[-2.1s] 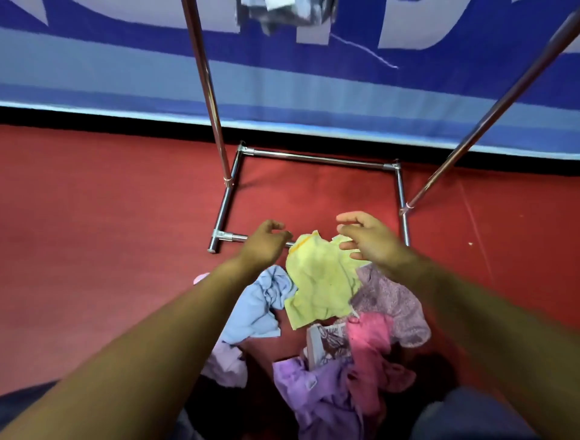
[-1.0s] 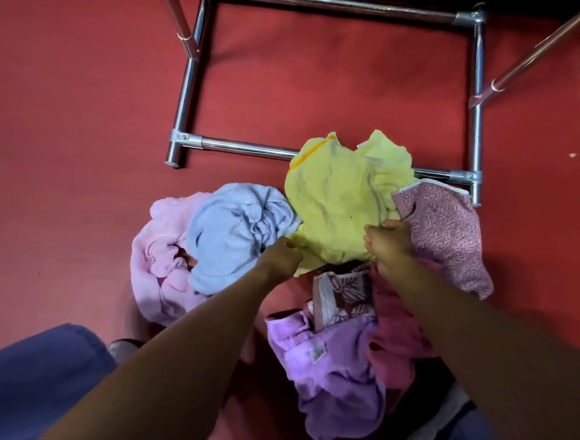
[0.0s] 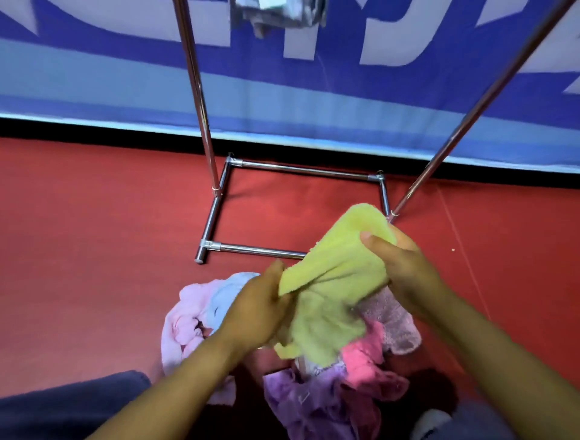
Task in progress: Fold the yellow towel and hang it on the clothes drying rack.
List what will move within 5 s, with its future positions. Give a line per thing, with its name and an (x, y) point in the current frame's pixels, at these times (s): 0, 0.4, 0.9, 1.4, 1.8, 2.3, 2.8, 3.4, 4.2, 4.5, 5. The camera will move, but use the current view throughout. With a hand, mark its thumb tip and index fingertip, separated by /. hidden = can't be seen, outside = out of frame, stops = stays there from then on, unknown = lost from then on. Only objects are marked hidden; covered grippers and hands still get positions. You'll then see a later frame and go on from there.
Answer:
yellow towel with red and orange stripes: (333, 286) (354, 277) (445, 311) (408, 338) (401, 393) outside (452, 329) (428, 226) (490, 162) (436, 130) (424, 186)
left hand: (293, 287)/(285, 291) (286, 226)/(300, 223) (368, 143)/(401, 118) (330, 178)/(434, 69) (352, 349)/(357, 221) (552, 195)/(515, 176) (413, 195)/(367, 178) (292, 135)/(236, 142) unknown
right hand: (356, 232)/(352, 221) (417, 200)/(388, 213) (438, 167)/(404, 132) (530, 138)/outside unknown

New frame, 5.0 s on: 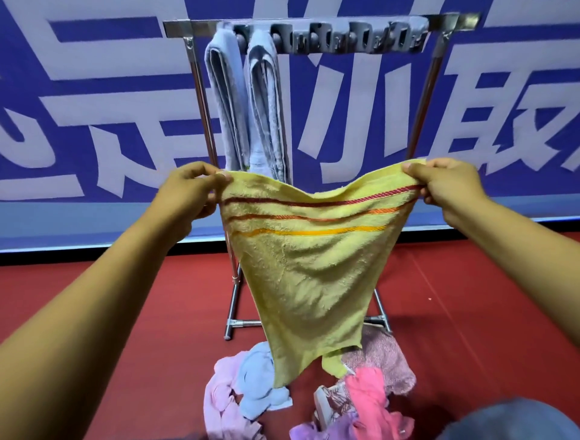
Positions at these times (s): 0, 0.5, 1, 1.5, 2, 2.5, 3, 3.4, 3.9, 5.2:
yellow towel with red and orange stripes: (313, 268) (325, 288) (314, 284) (319, 279) (325, 287) (322, 277) (319, 279) (334, 274) (333, 269) (332, 278)
left hand: (227, 178)/(223, 182) (285, 187)/(290, 187) (312, 192)/(315, 195) (310, 187)/(319, 189) (308, 184)/(319, 185) (309, 196)/(321, 184) (324, 208)/(314, 185) (318, 218)/(318, 214) (300, 215)/(311, 194) (299, 226)/(283, 227)
right hand: (404, 164)/(417, 174) (349, 173)/(345, 182) (319, 180)/(313, 183) (327, 181)/(313, 178) (323, 179)/(314, 178) (325, 184)/(323, 184) (331, 171)/(327, 176) (339, 159)/(335, 165) (361, 151)/(355, 159) (358, 163)/(354, 169)

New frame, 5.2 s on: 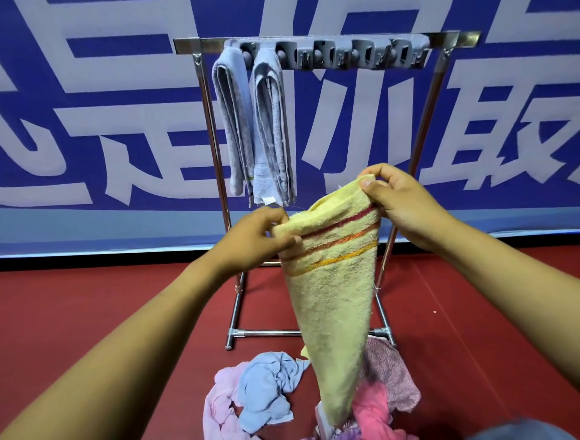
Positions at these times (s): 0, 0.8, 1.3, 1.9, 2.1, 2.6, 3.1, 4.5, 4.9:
yellow towel with red and orange stripes: (333, 290) (352, 278) (336, 288) (316, 289) (307, 271) (304, 254) (303, 253) (303, 259) (310, 258)
left hand: (301, 238)/(285, 239) (292, 257)/(292, 254) (275, 227)/(292, 228) (270, 196)/(261, 202) (268, 187)/(259, 187) (262, 166)/(246, 168) (252, 143)/(247, 136) (249, 150)/(245, 153) (270, 165)/(264, 158)
right hand: (359, 177)/(355, 182) (353, 175)/(350, 178) (366, 170)/(364, 168) (368, 174)/(357, 177) (364, 173)/(357, 170) (359, 158)/(358, 152) (367, 138)/(360, 135) (356, 142)/(355, 149) (344, 159)/(347, 163)

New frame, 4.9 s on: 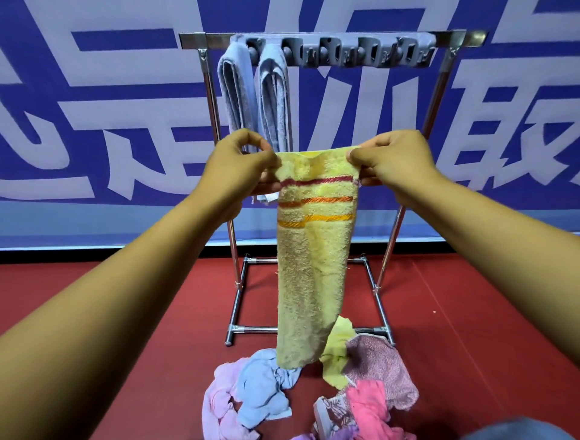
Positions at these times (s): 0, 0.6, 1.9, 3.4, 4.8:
yellow towel with red and orange stripes: (313, 254) (324, 277) (313, 274) (315, 271) (307, 269)
left hand: (275, 161)/(269, 153) (290, 183)/(314, 190) (310, 169)/(313, 172) (312, 158)/(296, 164) (306, 149)/(303, 160)
right hand: (349, 156)/(351, 160) (343, 152)/(342, 153) (324, 161)/(311, 165) (330, 169)/(329, 158) (309, 158)/(309, 158)

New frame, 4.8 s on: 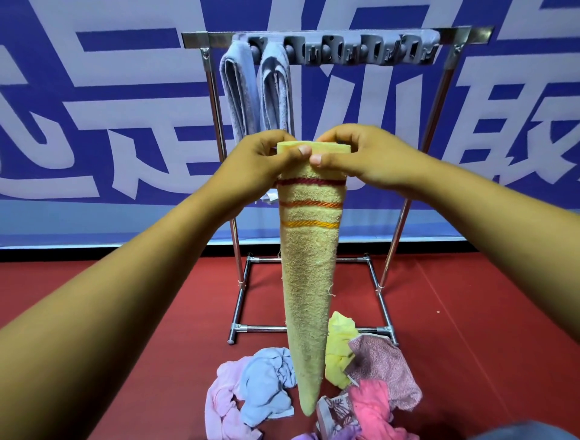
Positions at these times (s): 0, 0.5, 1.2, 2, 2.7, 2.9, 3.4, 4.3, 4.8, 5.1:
yellow towel with red and orange stripes: (308, 268) (309, 267) (331, 261) (324, 271) (323, 263) (321, 268) (326, 263) (323, 268) (323, 257) (328, 260)
left hand: (308, 147)/(304, 158) (306, 204)/(313, 199) (329, 209)/(340, 202) (320, 164)/(335, 179) (295, 139)/(315, 159) (292, 145)/(308, 166) (313, 202)/(323, 212) (311, 175)/(329, 186) (307, 176)/(322, 190) (325, 231)/(327, 207)
right hand: (310, 157)/(311, 157) (308, 146)/(304, 148) (332, 133)/(332, 140) (329, 156)/(319, 151) (331, 199)/(327, 210) (327, 194)/(328, 216) (331, 173)/(327, 190) (348, 193)/(333, 200) (345, 189)/(345, 192) (343, 178)/(338, 184)

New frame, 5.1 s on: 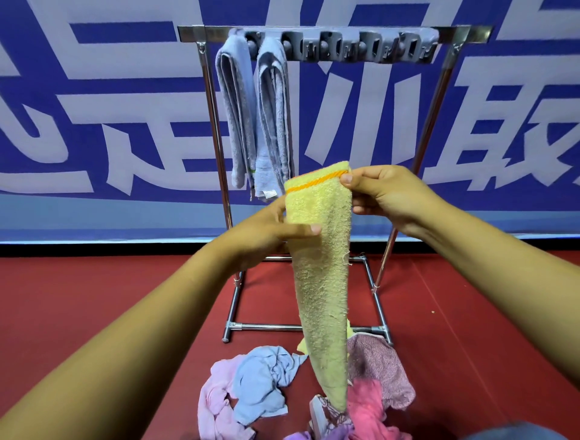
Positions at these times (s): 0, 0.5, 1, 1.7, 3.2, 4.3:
left hand: (320, 230)/(322, 206) (318, 196)/(332, 202) (308, 198)/(314, 202) (318, 210)/(327, 215) (307, 203)/(318, 211) (305, 195)/(311, 199)
right hand: (338, 175)/(334, 182) (348, 195)/(337, 209) (337, 205)/(323, 210) (345, 188)/(341, 203) (338, 221)/(328, 222) (331, 230)/(319, 199)

